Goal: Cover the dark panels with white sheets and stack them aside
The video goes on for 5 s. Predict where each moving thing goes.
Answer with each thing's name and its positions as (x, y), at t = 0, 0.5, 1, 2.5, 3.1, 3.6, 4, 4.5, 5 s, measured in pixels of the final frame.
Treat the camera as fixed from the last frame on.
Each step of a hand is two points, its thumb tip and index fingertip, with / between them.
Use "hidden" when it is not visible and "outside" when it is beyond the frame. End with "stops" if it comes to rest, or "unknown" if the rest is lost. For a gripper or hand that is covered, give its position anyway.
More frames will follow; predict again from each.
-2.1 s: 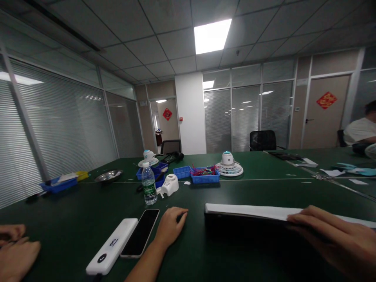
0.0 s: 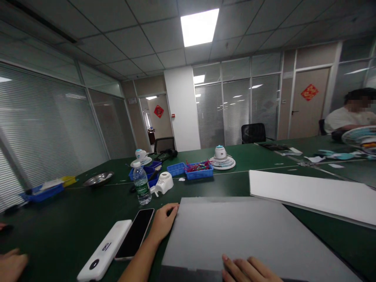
opaque white sheet: (314, 196) (314, 196) (314, 196) (248, 236) (241, 255) (208, 248) stops
translucent film sheet: hidden hidden hidden (341, 201) (341, 201) (341, 201) (347, 201) (322, 193) (240, 240)
left hand: (178, 206)/(181, 206) (179, 214)/(181, 207) (180, 214)/(182, 209) (187, 221)/(185, 207) (177, 222)/(182, 206) (180, 221)/(183, 209) (179, 221)/(182, 206) (178, 220)/(180, 206) (181, 218)/(180, 206)

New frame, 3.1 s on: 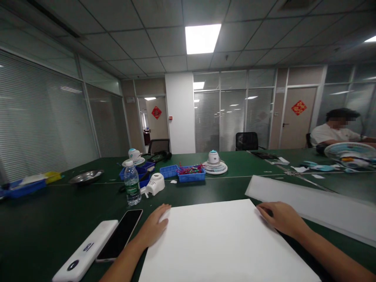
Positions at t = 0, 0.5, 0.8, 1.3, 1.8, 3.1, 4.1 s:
opaque white sheet: (217, 243) (189, 233) stops
translucent film sheet: (314, 204) (314, 204) (317, 204) (296, 195) (221, 235) (214, 237) (214, 237)
translucent film sheet: hidden hidden hidden (332, 216) (332, 216) (295, 203) hidden
right hand: (261, 207)/(258, 207) (279, 203)/(280, 204) (281, 199)/(285, 204) (271, 197)/(270, 195) (233, 261)/(217, 237) (276, 201)/(278, 207) unknown

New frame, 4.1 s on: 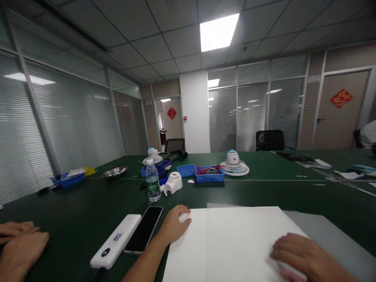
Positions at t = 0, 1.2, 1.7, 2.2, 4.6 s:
opaque white sheet: (226, 244) (226, 244) (226, 244) (226, 244) (246, 233)
translucent film sheet: hidden (246, 246) (238, 245) (238, 245) (250, 232)
left hand: (189, 220)/(192, 213) (183, 223)/(189, 207) (183, 223)/(189, 209) (181, 222)/(190, 210) (191, 227)/(192, 219)

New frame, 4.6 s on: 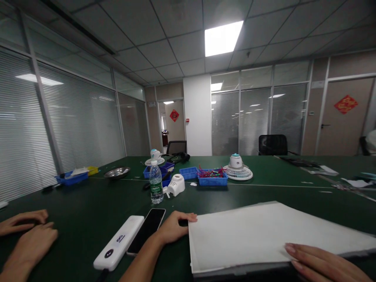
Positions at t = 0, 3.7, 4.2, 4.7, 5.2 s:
dark flat panel: (264, 273) (306, 228) (291, 247) (273, 267) outside
opaque white sheet: (258, 237) outside stops
translucent film sheet: hidden hidden (305, 218) (305, 218) outside
translucent film sheet: (258, 237) outside stops
left hand: (197, 230)/(198, 221) (184, 207)/(189, 208) (185, 206)/(189, 207) (193, 210)/(195, 210) (203, 224)/(200, 210)

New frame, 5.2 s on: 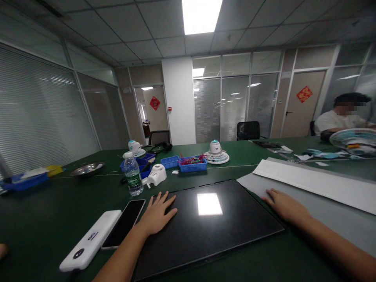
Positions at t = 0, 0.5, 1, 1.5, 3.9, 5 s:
translucent film sheet: (317, 215) (264, 217) (215, 216) (212, 218) hidden hidden
translucent film sheet: hidden hidden hidden hidden (284, 174) (210, 216)
left hand: (177, 209)/(176, 197) (174, 203)/(172, 199) (176, 211)/(172, 196) (171, 212)/(170, 193) (166, 210)/(167, 197) (173, 207)/(172, 196)
right hand: (265, 197)/(268, 193) (243, 232)/(232, 213) (237, 238)/(228, 228) (301, 189)/(303, 187) (286, 190)/(278, 179) (269, 193)/(265, 195)

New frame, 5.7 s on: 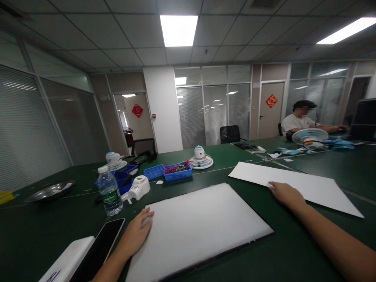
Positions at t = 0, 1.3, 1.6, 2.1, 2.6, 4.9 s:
dark flat panel: (217, 255) (217, 255) (217, 255) (217, 255) (193, 250) (266, 186)
opaque white sheet: (291, 185) (194, 229) (191, 229) (191, 229) (194, 219) hidden
left hand: (152, 221)/(154, 213) (145, 222)/(148, 210) (146, 222)/(148, 209) (148, 223)/(151, 212) (143, 216)/(148, 211) (145, 227)/(148, 215)
right hand: (270, 187)/(270, 184) (235, 198)/(233, 195) (227, 223)/(220, 201) (218, 262)/(202, 241) (227, 255)/(211, 247) (292, 181)/(283, 175)

